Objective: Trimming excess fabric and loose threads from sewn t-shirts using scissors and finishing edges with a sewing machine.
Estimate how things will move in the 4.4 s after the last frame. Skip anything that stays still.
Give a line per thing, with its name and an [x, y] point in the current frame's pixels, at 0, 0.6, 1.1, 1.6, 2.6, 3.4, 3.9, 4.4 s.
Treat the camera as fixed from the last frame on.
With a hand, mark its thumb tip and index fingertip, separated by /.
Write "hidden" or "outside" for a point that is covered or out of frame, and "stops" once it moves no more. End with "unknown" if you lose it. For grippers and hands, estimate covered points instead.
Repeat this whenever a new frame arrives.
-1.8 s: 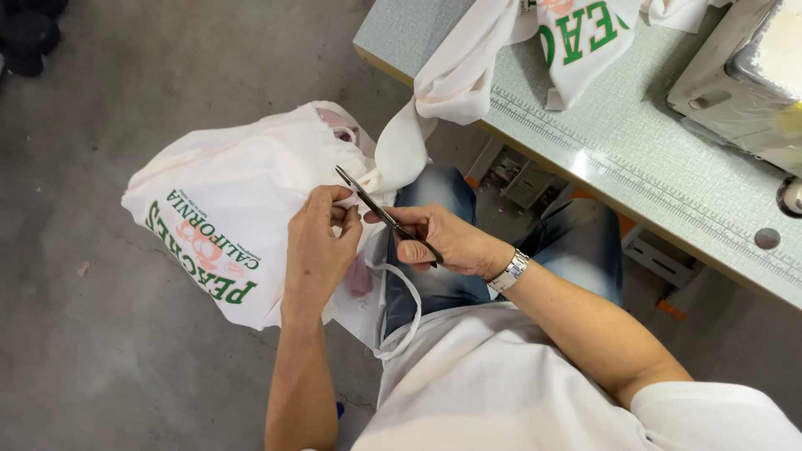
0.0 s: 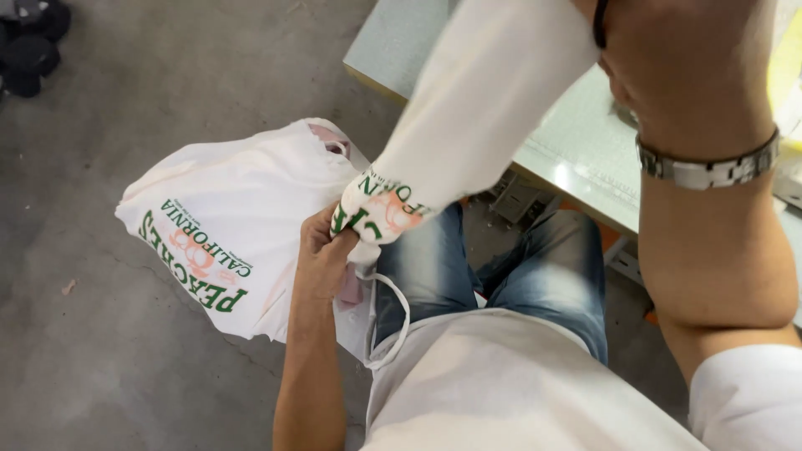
black metal scissors: [601, 23] [505, 248] [409, 260] [395, 345] [446, 299] [417, 323] [452, 124] hidden
white printed t-shirt piece: [464, 125] [428, 255] [437, 246] [420, 252] [395, 249] [400, 253] [219, 253] [108, 252]
left hand: [354, 240]/[353, 237] [355, 365]/[371, 350] [401, 293]/[374, 256] [369, 279]/[387, 297] [391, 317]/[386, 290] [395, 269]/[404, 303] [67, 320]/[65, 298] [76, 331]/[60, 320]
right hand: [621, 38]/[604, 10] [531, 258]/[515, 267] [419, 294]/[415, 253] [429, 340]/[396, 341] [471, 350]/[426, 289] [439, 352]/[387, 294] [482, 171]/[439, 181] unknown

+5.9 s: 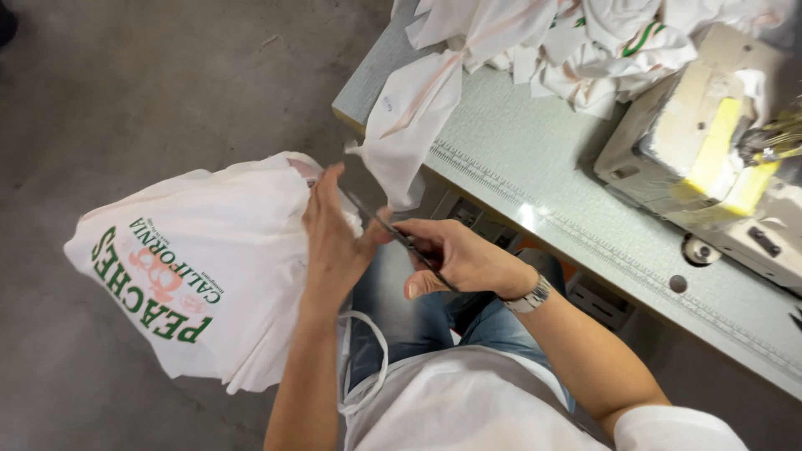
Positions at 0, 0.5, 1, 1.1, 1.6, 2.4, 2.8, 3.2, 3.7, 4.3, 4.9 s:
black metal scissors: [401, 238] [474, 167] [529, 172] [548, 171] [508, 242] [393, 325] [375, 333] [358, 340] [356, 348] [358, 363] [357, 372]
white printed t-shirt piece: [407, 119] [427, 188] [481, 236] [481, 229] [421, 243] [389, 229] [383, 230] [375, 236] [387, 241] [376, 270] [377, 276]
left hand: [387, 214]/[340, 171] [463, 261]/[455, 250] [476, 238]/[477, 224] [484, 277]/[492, 269] [330, 296]/[328, 284] [331, 316]/[329, 297] [348, 339]/[318, 297] [346, 353]/[324, 311] [360, 367]/[351, 329] [343, 399]/[347, 327] [346, 406]/[352, 327]
right hand: [395, 293]/[377, 234] [443, 202]/[463, 183] [481, 229]/[483, 177] [500, 230]/[502, 179] [500, 282]/[500, 230] [407, 377]/[363, 315] [387, 374]/[350, 338] [373, 384]/[342, 349] [371, 396]/[346, 359] [378, 402]/[384, 379] [375, 424]/[380, 387]

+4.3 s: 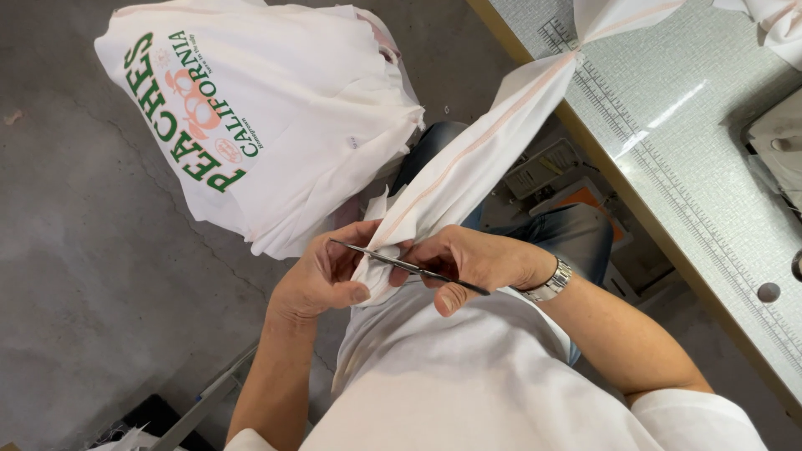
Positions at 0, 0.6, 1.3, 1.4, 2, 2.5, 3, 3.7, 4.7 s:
black metal scissors: [407, 267] [401, 275] [402, 289] [442, 278] [430, 132] [419, 0] [460, 65] [488, 138] [444, 87]
white printed t-shirt piece: [470, 169] [465, 176] [471, 174] [466, 187] [373, 66] [194, 76] [267, 110] [258, 105] [259, 111]
left hand: [379, 297]/[398, 225] [377, 304]/[400, 227] [383, 319]/[402, 243] [375, 318]/[393, 253] [94, 90]/[37, 22] [163, 243]/[138, 241] [320, 185]/[308, 146] [412, 112]/[406, 115] [416, 110]/[414, 120]
right hand: [423, 315]/[427, 292] [411, 334]/[418, 298] [420, 360]/[396, 307] [429, 316]/[393, 265] [651, 113]/[639, 101] [387, 40]/[393, 32] [439, 93]/[441, 84] [466, 180]/[470, 113] [436, 158]/[418, 84]

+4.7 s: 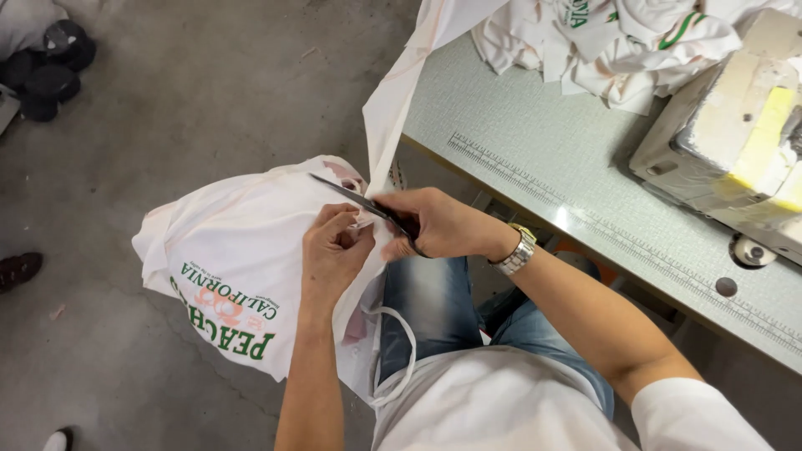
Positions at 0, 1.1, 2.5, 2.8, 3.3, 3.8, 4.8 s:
black metal scissors: [372, 207] hidden [564, 273] [559, 276] [548, 289] [495, 296] [479, 313]
white printed t-shirt piece: [401, 88] [453, 117] [486, 236] [488, 237] [478, 236] [474, 216] [484, 232]
left hand: [364, 224]/[363, 232] [323, 248]/[319, 227] [397, 260]/[396, 262] [388, 254]/[386, 255] [419, 287]/[410, 289] [435, 289]/[430, 274] [458, 283]/[457, 295]

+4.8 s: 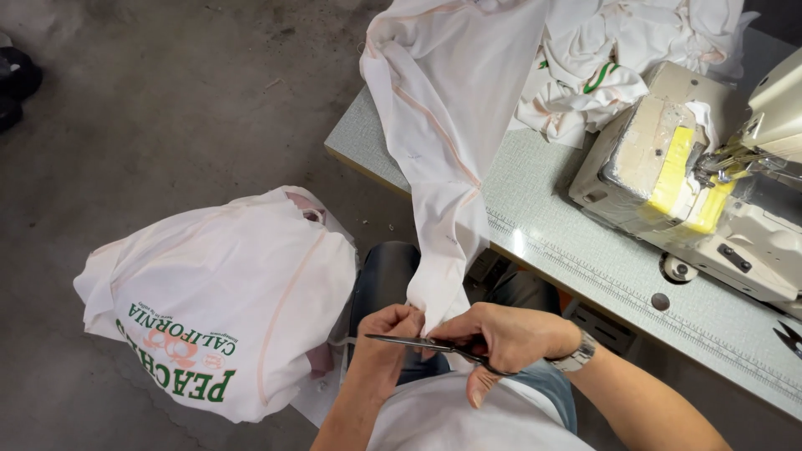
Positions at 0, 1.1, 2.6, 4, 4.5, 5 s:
black metal scissors: [439, 346] [273, 169] [364, 262] [481, 265] [494, 299] [475, 320]
white printed t-shirt piece: [445, 263] [42, 279] [171, 310] [238, 295] stops
white printed t-shirt piece: [451, 88] [451, 88] [451, 88] [470, 196] [476, 228] [444, 217]
left hand: [421, 315]/[420, 328] outside [335, 271]/[340, 270] [390, 222]/[364, 207] [396, 255]/[396, 255] [383, 301]/[378, 290]
right hand: [468, 399]/[426, 357] [265, 194]/[259, 198] [378, 303]/[357, 259] [475, 293]/[484, 291] [497, 326]/[505, 328] [482, 365]/[466, 315]

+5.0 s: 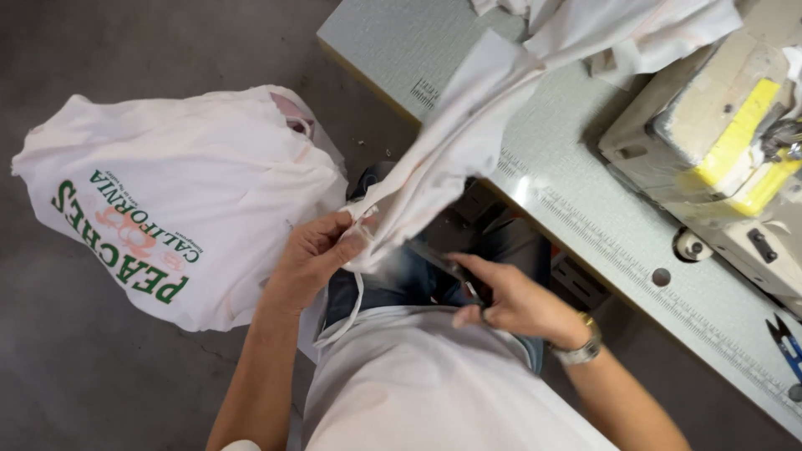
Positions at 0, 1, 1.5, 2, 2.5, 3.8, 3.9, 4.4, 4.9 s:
black metal scissors: [457, 272] [388, 282] outside [199, 115] [319, 182] [331, 199] [335, 205] [512, 180] [484, 102]
white printed t-shirt piece: [445, 150] [375, 207] [164, 99] outside outside [88, 189] [96, 191] [24, 234] [24, 234]
white printed t-shirt piece: [614, 31] [614, 31] [614, 31] [614, 31] [614, 31] [614, 31] [614, 31] [481, 59] [323, 151]
left hand: [360, 238]/[356, 225] [375, 231]/[383, 242] outside/[1, 43] outside [222, 214]/[219, 176] [302, 190]/[303, 186] [311, 191]/[307, 173] [420, 123]/[426, 119] [195, 183]/[201, 188]
right hand: [455, 319]/[448, 265] [418, 348]/[372, 280] [514, 26]/[503, 7] [237, 135]/[215, 132] [318, 200]/[296, 174] [320, 251]/[324, 184] [331, 254]/[336, 187] [464, 195]/[488, 168] [439, 142]/[462, 100]

